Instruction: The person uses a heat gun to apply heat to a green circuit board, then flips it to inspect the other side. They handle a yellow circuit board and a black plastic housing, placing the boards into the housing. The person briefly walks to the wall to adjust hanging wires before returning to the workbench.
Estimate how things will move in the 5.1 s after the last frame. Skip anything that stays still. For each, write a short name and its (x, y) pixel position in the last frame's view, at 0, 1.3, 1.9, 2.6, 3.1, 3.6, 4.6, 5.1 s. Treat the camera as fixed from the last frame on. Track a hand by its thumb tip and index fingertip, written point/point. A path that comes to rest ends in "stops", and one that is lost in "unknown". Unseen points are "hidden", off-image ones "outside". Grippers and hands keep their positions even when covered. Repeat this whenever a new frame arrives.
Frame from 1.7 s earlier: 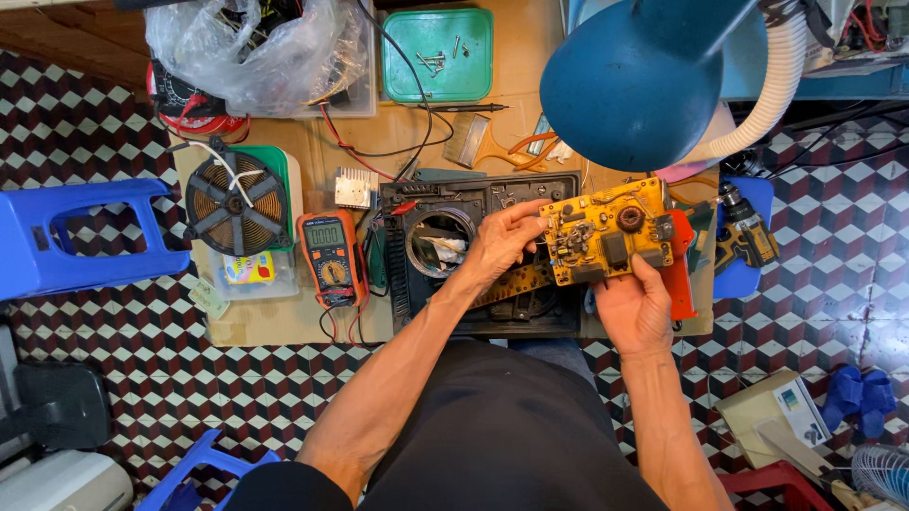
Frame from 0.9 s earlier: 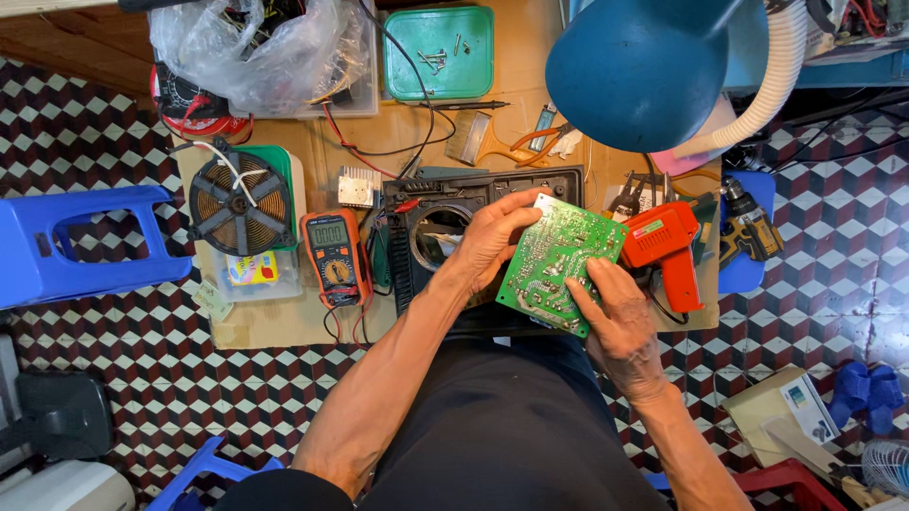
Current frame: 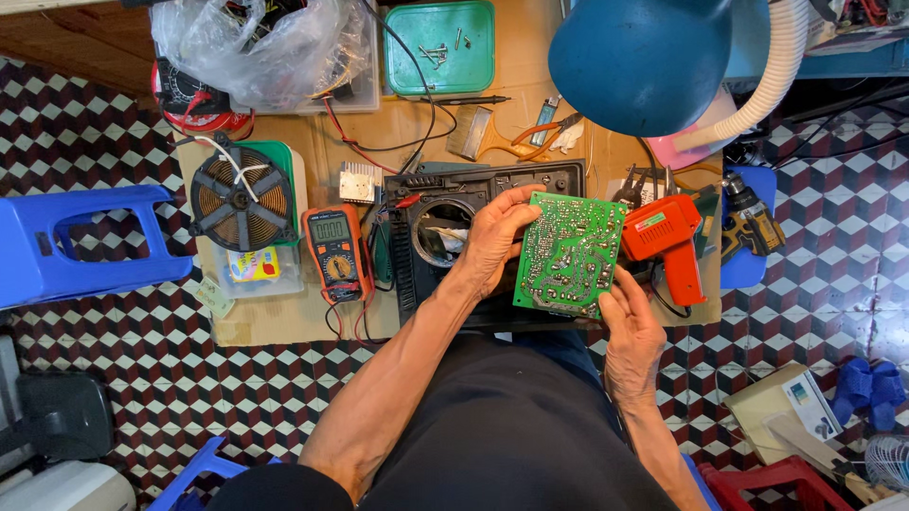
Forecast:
square yellow and green circuit board: (570, 255) (570, 250) (570, 248) (563, 249) (595, 244) (625, 242) (630, 252) (624, 249)
long narrow yellow and green circuit board: (520, 288) (520, 288) (520, 288) (520, 288) (520, 288) (519, 278) (500, 257) (490, 278)
left hand: (533, 211)/(541, 194) (557, 268)/(554, 246) (553, 280)/(555, 245) (544, 267)/(541, 244) (530, 218)/(544, 228) (473, 287)/(474, 277) (467, 281)/(460, 257) (442, 248)/(454, 249)
right hand: (605, 298)/(611, 265) (609, 291)/(611, 262) (606, 293)/(609, 265) (609, 294)/(621, 265) (616, 287)/(622, 271) (655, 278)/(642, 270) (663, 277)/(656, 276) (658, 284)/(645, 277)

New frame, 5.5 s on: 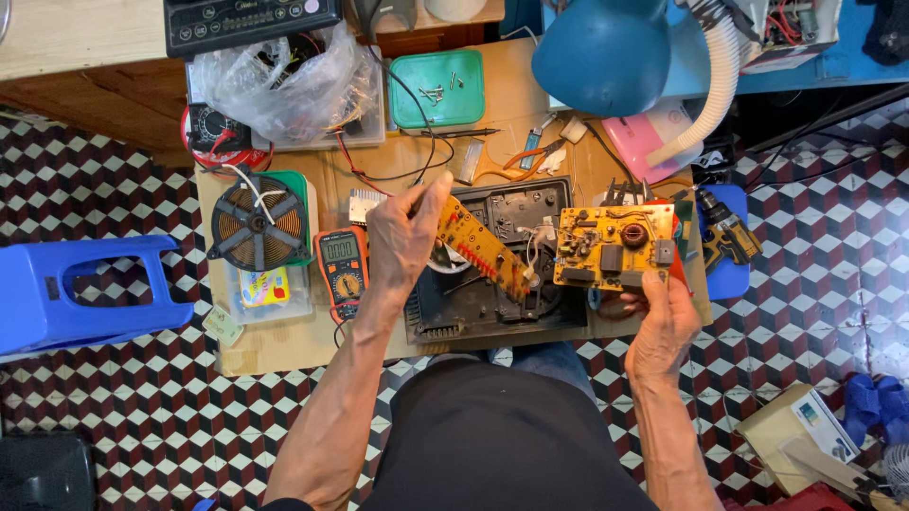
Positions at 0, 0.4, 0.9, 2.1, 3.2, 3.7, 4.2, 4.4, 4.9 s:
square yellow and green circuit board: (615, 246) (597, 254) (591, 256) (627, 239) (576, 223) (569, 223) (568, 176) hidden hidden
long narrow yellow and green circuit board: (477, 244) (472, 226) (462, 203) (462, 132) (562, 94) (551, 127) (564, 129) (564, 125) (561, 133)
left hand: (442, 186)/(432, 219) (416, 149)/(444, 168) (474, 183)/(484, 194) (502, 178)/(490, 141) (540, 143)/(551, 144) (538, 146)/(547, 155) (539, 172)/(547, 180) (530, 167)/(549, 179) (529, 167)/(549, 189)
right hand: (651, 278)/(641, 272) (633, 280)/(621, 276) (628, 285)/(614, 279) (662, 272)/(649, 267) (609, 238)/(599, 239) (587, 255)/(582, 266) (580, 173)/(581, 162) (562, 168)/(561, 159) (561, 172)/(562, 167)

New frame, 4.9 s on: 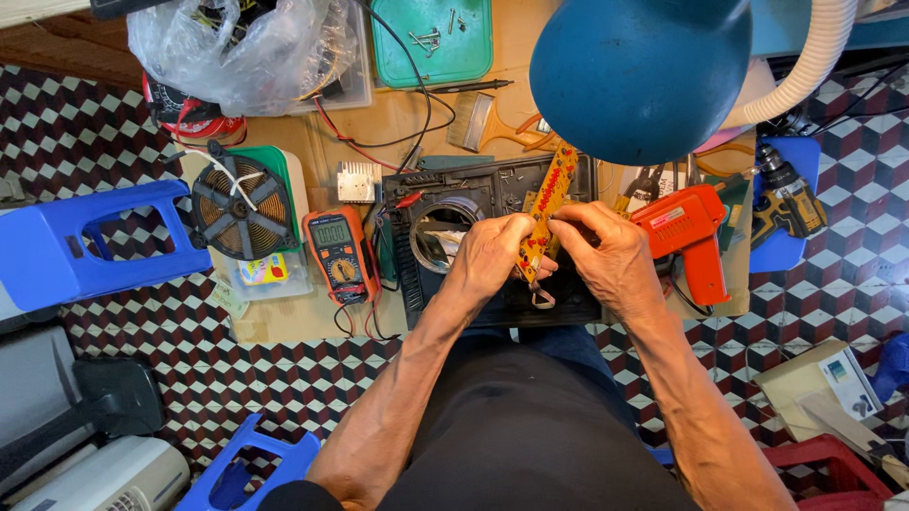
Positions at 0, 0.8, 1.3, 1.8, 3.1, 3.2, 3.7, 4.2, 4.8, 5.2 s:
long narrow yellow and green circuit board: (551, 202) (541, 214) (540, 214) (550, 201) (565, 190) (568, 190) (579, 188) (573, 201) stops
left hand: (520, 220)/(545, 237) (515, 209)/(546, 225) (519, 208)/(548, 227) (528, 219)/(552, 225) (550, 251)/(516, 180) (550, 254)/(518, 178) (554, 247)/(534, 181) (552, 219)/(557, 204) stops
right hand: (556, 228)/(558, 219) (556, 226)/(556, 219) (558, 225)/(554, 219) (561, 222)/(563, 210) (579, 223)/(558, 203) (579, 220)/(560, 202) (585, 214)/(572, 194) (583, 208)/(578, 181) (569, 217)/(576, 174) (569, 215)/(572, 184)

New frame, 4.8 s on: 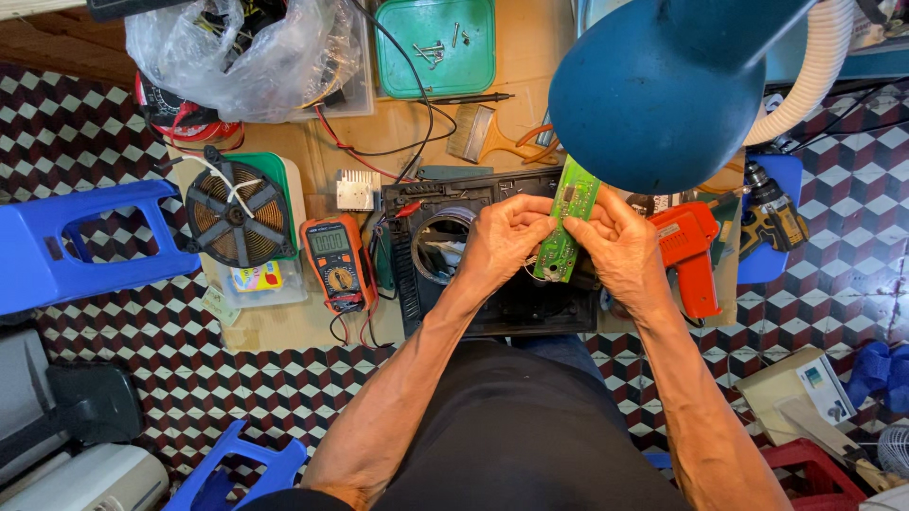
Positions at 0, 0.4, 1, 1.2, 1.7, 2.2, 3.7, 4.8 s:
long narrow yellow and green circuit board: (571, 203) (573, 199) (572, 197) (574, 199) (572, 196) (572, 197) (575, 197) (549, 186)
left hand: (553, 222)/(559, 208) (553, 222)/(558, 208) (550, 221)/(556, 210) (552, 223)/(555, 212) (556, 222)/(557, 212) (554, 220)/(555, 215) (550, 243)/(559, 213) (552, 224)/(554, 220)
right hand: (569, 222)/(575, 178) (569, 220)/(571, 189) (568, 218)/(568, 190) (569, 219)/(571, 191) (574, 216)/(571, 197) (576, 231)/(577, 198) (581, 232)/(578, 207) (571, 233)/(570, 205)

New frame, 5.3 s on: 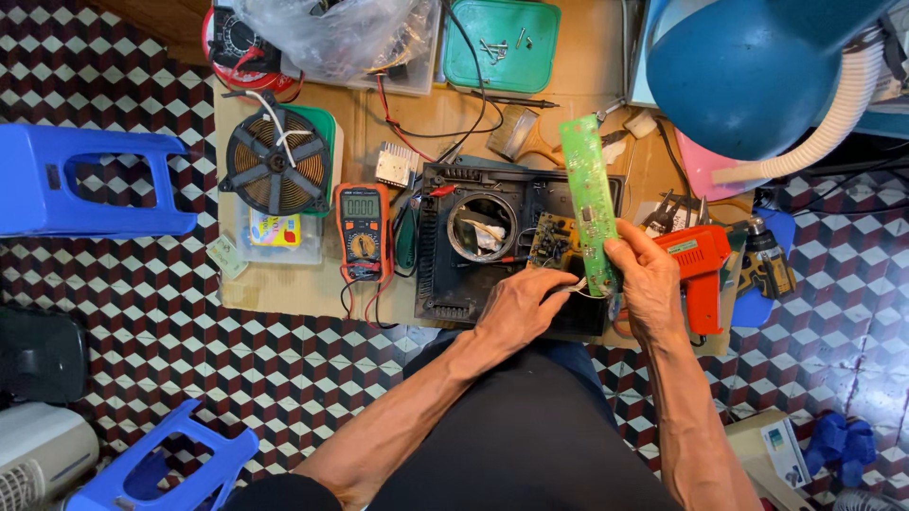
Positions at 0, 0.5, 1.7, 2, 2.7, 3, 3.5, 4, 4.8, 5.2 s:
square yellow and green circuit board: (558, 244) (558, 244) (558, 244) (558, 244) (558, 244) (558, 244) (558, 244) (558, 244) (558, 244) (585, 242)
long narrow yellow and green circuit board: (592, 206) (589, 224) (616, 195) (634, 196) (497, 220) (496, 215) (490, 219) (495, 216) (497, 216) (518, 210)
round metal tin with scraps inside: (481, 227) (481, 227) (541, 202) (575, 198) (495, 228) (511, 217) stops
left hand: (568, 297)/(572, 272) (520, 270)/(526, 244) (509, 200)/(506, 167) (543, 195)/(543, 161) (472, 229)/(469, 218) (457, 216)/(461, 218) (458, 208)/(462, 216) (468, 206)/(463, 212) (468, 211)/(467, 221) (483, 265)/(471, 268)
right hand: (610, 243)/(603, 223) (596, 255)/(595, 234) (634, 234)/(630, 220) (648, 241)/(648, 226) (546, 229)/(537, 220) (541, 220)/(538, 213) (567, 223)/(575, 215) (567, 230)/(562, 230) (575, 218)/(567, 222) (627, 233)/(609, 240)

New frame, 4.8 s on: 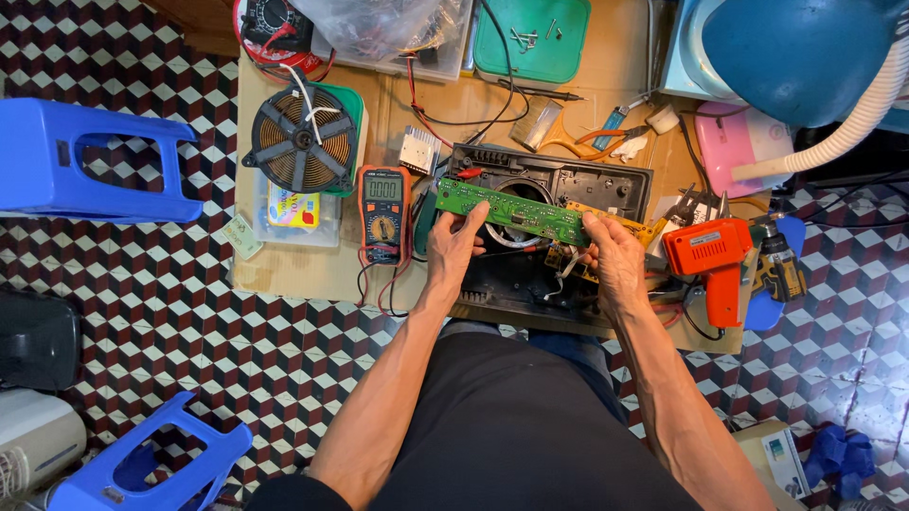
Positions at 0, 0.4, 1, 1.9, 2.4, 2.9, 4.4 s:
square yellow and green circuit board: (614, 238) (606, 241) (632, 269) (676, 278) (676, 278) (676, 278) hidden
long narrow yellow and green circuit board: (511, 213) (534, 208) (534, 208) (534, 208) (534, 208) (534, 208) hidden
left hand: (482, 208)/(477, 218) (497, 262)/(484, 265) (620, 288)/(634, 273) (575, 261)/(652, 285) (607, 300)/(598, 304) (608, 308)/(591, 321) outside/(638, 502)
right hand: (589, 218)/(579, 222) (639, 235)/(619, 242) (689, 340)/(706, 281) (806, 382)/(718, 319) (664, 356)/(643, 350) (663, 361)/(642, 349) outside

